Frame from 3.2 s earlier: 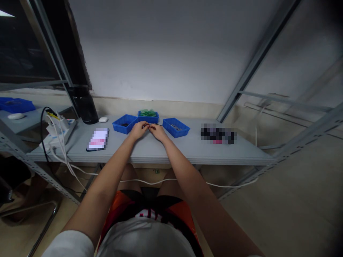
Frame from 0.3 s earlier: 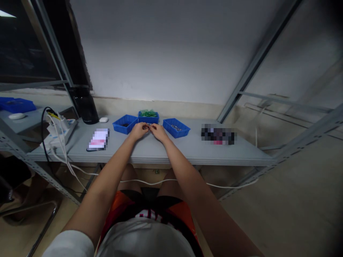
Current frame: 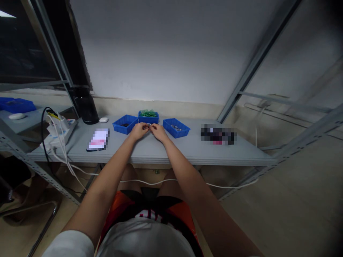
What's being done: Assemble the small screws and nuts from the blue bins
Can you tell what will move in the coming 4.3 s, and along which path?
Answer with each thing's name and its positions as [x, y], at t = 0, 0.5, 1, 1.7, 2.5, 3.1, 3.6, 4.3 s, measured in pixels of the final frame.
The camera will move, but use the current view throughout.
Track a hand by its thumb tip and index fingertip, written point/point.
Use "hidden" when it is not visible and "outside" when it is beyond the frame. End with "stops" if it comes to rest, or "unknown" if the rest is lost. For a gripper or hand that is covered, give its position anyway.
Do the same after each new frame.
left hand: [148, 129]/[149, 128] [148, 129]/[150, 129] [148, 129]/[150, 128] [148, 124]/[149, 124] [148, 129]/[149, 127] [148, 128]/[149, 128] [150, 129]/[150, 127] [146, 122]/[147, 121]

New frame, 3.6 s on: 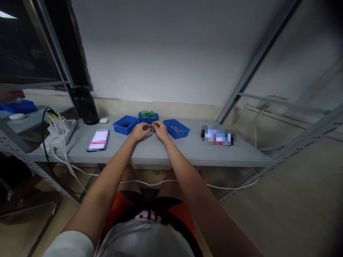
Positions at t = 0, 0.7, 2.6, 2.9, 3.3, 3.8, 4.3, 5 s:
left hand: [150, 130]/[150, 128] [146, 122]/[147, 122] unknown

